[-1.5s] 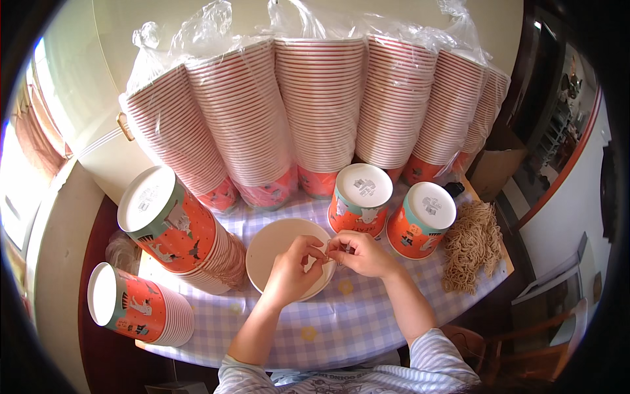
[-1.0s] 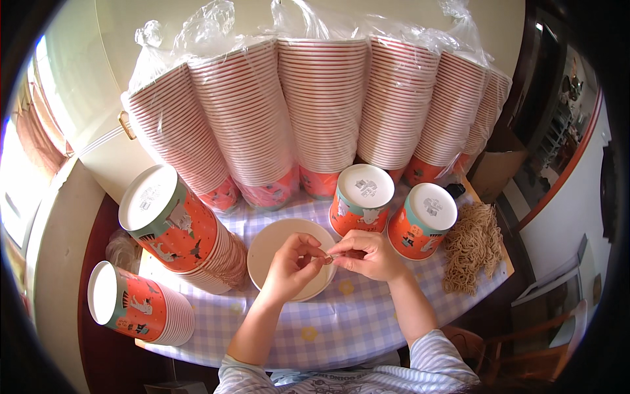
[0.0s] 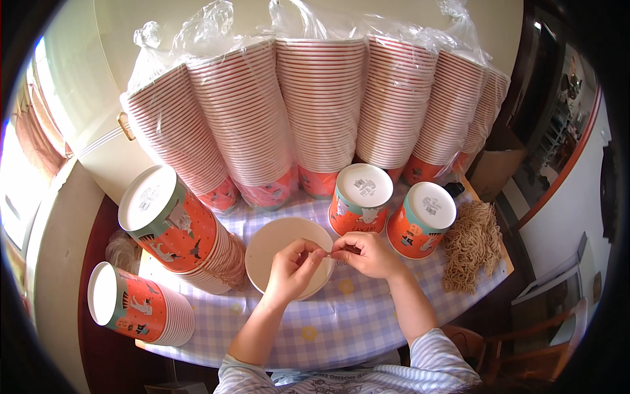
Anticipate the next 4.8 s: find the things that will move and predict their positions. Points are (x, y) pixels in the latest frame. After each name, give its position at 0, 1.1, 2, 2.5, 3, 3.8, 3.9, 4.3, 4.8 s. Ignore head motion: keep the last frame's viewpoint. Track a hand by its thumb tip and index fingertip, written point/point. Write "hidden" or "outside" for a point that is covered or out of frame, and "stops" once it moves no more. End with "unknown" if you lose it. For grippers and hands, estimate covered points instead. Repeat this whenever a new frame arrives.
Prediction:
orange paper bucket with white interior: (283, 253) (283, 253) (283, 253) (286, 253) (305, 226) stops
piece of tan twine: (329, 254) (332, 255) (334, 258) (341, 242) (319, 262) (320, 272) (318, 276) (308, 287) (311, 279)
left hand: (318, 252)/(319, 254) (326, 258)/(324, 254) (328, 258)/(328, 257) (326, 278)/(319, 271) (292, 261)/(294, 251) (307, 275)/(309, 271) (302, 271)/(303, 269) (297, 275)/(300, 267) (310, 282)/(316, 279)
right hand: (334, 254)/(331, 250) (336, 257)/(336, 252) (340, 268)/(338, 264) (357, 243)/(359, 244) (337, 268)/(337, 263) (329, 284)/(329, 279) (329, 294)/(331, 290) (328, 327)/(330, 322) (319, 326)/(320, 323)

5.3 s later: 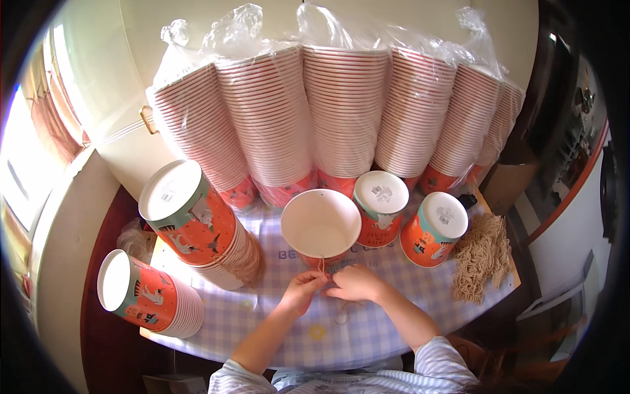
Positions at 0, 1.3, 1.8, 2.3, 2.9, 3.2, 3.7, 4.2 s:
piece of tan twine: (323, 270) (323, 275) (320, 277) (317, 276) (316, 278) (317, 279) (317, 287) (365, 259)
left hand: (322, 278)/(325, 275) (322, 282)/(322, 280) (320, 266)/(321, 264) (315, 258)/(316, 258) (316, 253)/(318, 257) (316, 251)/(318, 256) (290, 246)/(294, 234) (332, 273)/(334, 261)
right hand: (330, 296)/(342, 290) (320, 297)/(323, 296) (321, 301)/(323, 300) (318, 307)/(323, 307) (319, 308)/(324, 308) (318, 310)/(323, 309) (313, 329)/(316, 329) (365, 266)/(358, 288)

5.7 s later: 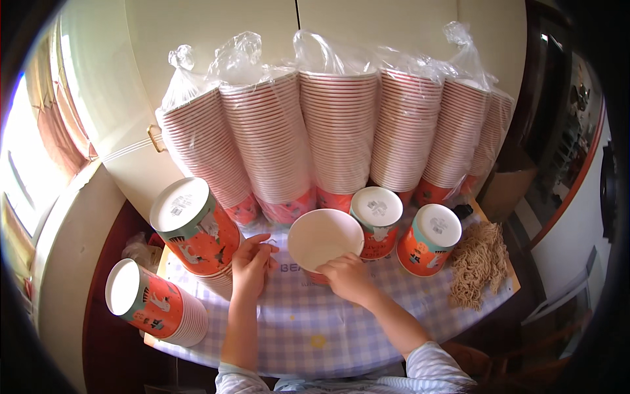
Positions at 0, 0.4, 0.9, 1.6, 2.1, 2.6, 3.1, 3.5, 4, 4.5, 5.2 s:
orange paper bucket with white interior: (326, 244) (328, 248) (328, 246) (345, 260) (348, 264) stops
piece of tan twine: (295, 253) (300, 269) (302, 264) (332, 290) (331, 300) (336, 302) (340, 300) (327, 292) (330, 275) stops
left hand: (266, 246)/(267, 236) (256, 257)/(256, 242) (282, 247)/(280, 246) (299, 275)/(300, 271) (312, 284)/(312, 284) (324, 294)/(319, 287) (328, 293)/(329, 279) (317, 292)/(317, 282) (320, 283)/(324, 269) (327, 272)/(330, 271) (329, 274)/(330, 270)
right hand: (327, 277)/(318, 268) (329, 315)/(314, 303) (309, 278)/(318, 270) (350, 292)/(350, 285) (333, 278)/(330, 272) (334, 285)/(328, 280) (334, 285)/(330, 281) (336, 273)/(336, 271) (337, 268)/(337, 266) (336, 265)/(336, 260) (341, 276)/(335, 266)

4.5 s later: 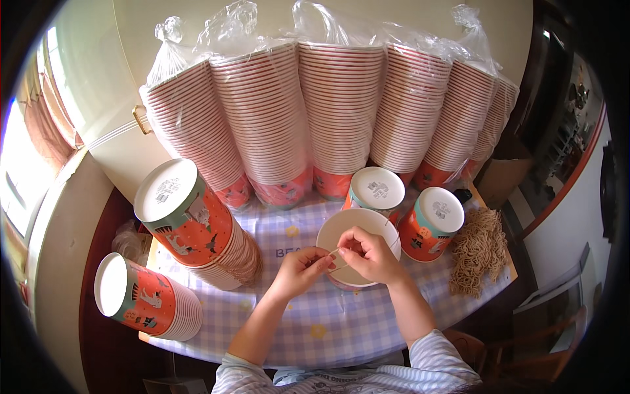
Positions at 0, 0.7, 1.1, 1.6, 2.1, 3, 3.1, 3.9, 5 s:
piece of tan twine: (335, 254) (336, 258) (339, 263) (331, 260) (331, 258) (329, 255) (329, 255) (325, 249) (322, 257)
left hand: (330, 259)/(332, 257) (332, 260)/(332, 256) (333, 266)/(338, 265) (325, 260)/(329, 266) (322, 262)/(326, 263) (326, 263)/(322, 256) (326, 263)/(323, 255) (321, 252)/(322, 248) (317, 252)/(315, 253)
right hand: (340, 252)/(339, 246) (345, 263)/(340, 253) (346, 255)/(343, 256) (334, 265)/(327, 251) (325, 267)/(325, 251) (332, 249)/(334, 248) (332, 248)/(334, 247) (330, 252)/(333, 248) (325, 262)/(325, 254)

